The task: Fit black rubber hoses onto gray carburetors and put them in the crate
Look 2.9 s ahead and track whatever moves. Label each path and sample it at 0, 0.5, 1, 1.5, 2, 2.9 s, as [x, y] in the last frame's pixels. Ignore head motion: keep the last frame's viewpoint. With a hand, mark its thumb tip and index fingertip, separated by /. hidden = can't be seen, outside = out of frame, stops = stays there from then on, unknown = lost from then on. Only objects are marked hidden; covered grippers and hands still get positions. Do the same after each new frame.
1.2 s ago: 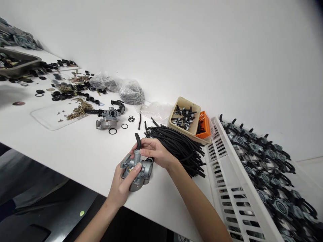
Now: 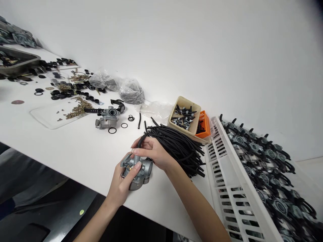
right hand: [132, 154]/[133, 148] [130, 153]/[130, 148] [130, 156]/[133, 152] [141, 152]/[131, 152] [139, 154]/[132, 151] [134, 157]/[136, 150]

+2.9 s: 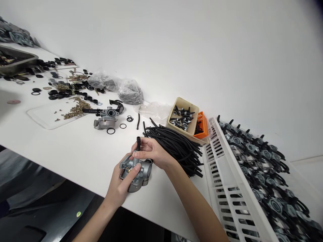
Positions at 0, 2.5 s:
left hand: [140, 162]/[142, 156] [140, 162]/[140, 147]
right hand: [132, 157]/[135, 150] [127, 162]/[130, 155]

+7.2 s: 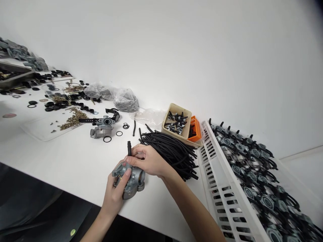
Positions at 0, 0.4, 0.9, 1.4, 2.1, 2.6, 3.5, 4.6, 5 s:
gray carburetor: [129, 179] [128, 174] [126, 173] [129, 165] [127, 166] [127, 167] [119, 166] [123, 161] [124, 161]
black rubber hose: hidden hidden hidden hidden hidden hidden hidden [187, 119] [171, 133]
right hand: [122, 162]/[131, 161] [126, 159]/[126, 159] [133, 160]/[129, 157] [134, 147]/[135, 145] [136, 148]/[134, 146] [134, 149]/[135, 147] [171, 139]/[169, 136] [196, 123]/[189, 118] [174, 128]/[171, 130]

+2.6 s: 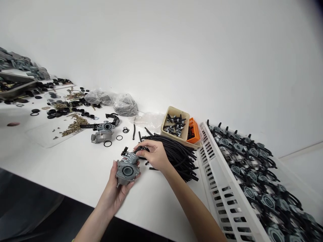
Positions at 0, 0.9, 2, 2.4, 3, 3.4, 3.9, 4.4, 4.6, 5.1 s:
gray carburetor: [127, 170] [120, 169] [123, 164] [124, 164] [123, 164] stops
black rubber hose: hidden hidden [183, 122] [168, 136] [166, 137] [167, 137] [157, 147] [160, 150] [169, 153] [166, 149]
left hand: [120, 162]/[131, 159] [105, 162]/[122, 155] [113, 163]/[122, 154] [115, 164]/[122, 152] [116, 162]/[121, 152] stops
right hand: [134, 153]/[135, 150] [170, 141]/[168, 139] [192, 126]/[185, 121] [171, 131]/[167, 132] [164, 137]/[160, 135] [163, 137]/[159, 136] [130, 162]/[132, 162] [129, 166]/[130, 167] [131, 164]/[132, 166] [132, 162]/[134, 164]

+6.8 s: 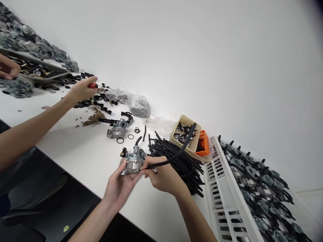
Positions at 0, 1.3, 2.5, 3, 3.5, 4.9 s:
gray carburetor: [134, 162] [131, 162] [125, 165] [126, 166] [136, 173] [134, 172]
black rubber hose: [174, 157] [155, 156] [142, 153] [140, 157] [147, 161] [152, 165]
left hand: [129, 160]/[131, 151] [124, 160]/[130, 152] [118, 164]/[125, 162] [121, 164]/[129, 163] [128, 169]/[141, 170] [130, 166]/[136, 165]
right hand: [146, 170]/[146, 174] [150, 159]/[148, 159] [134, 167]/[145, 156] [137, 174]/[143, 157] [151, 183]/[142, 150] [151, 191]/[141, 143]

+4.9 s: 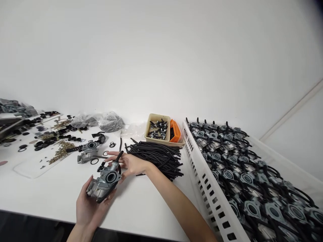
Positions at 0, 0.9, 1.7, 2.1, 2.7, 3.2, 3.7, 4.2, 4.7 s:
gray carburetor: [105, 182] [104, 187] [104, 184] [96, 183] stops
black rubber hose: [120, 168] [111, 168] [108, 169] [104, 183] [104, 178] [104, 175] [106, 173] [105, 176] [106, 177]
left hand: [99, 178]/[105, 175] [100, 178]/[105, 179] [98, 180]/[101, 179] [98, 177]/[97, 171] [98, 177]/[93, 175] [99, 178]/[94, 174] stops
right hand: [121, 190]/[105, 154] [114, 196]/[105, 151] [116, 192]/[108, 148] [105, 167]/[115, 166] [114, 177]/[108, 180] [107, 181]/[109, 180] [110, 178]/[109, 178] [109, 183]/[112, 184] [112, 182]/[112, 181]

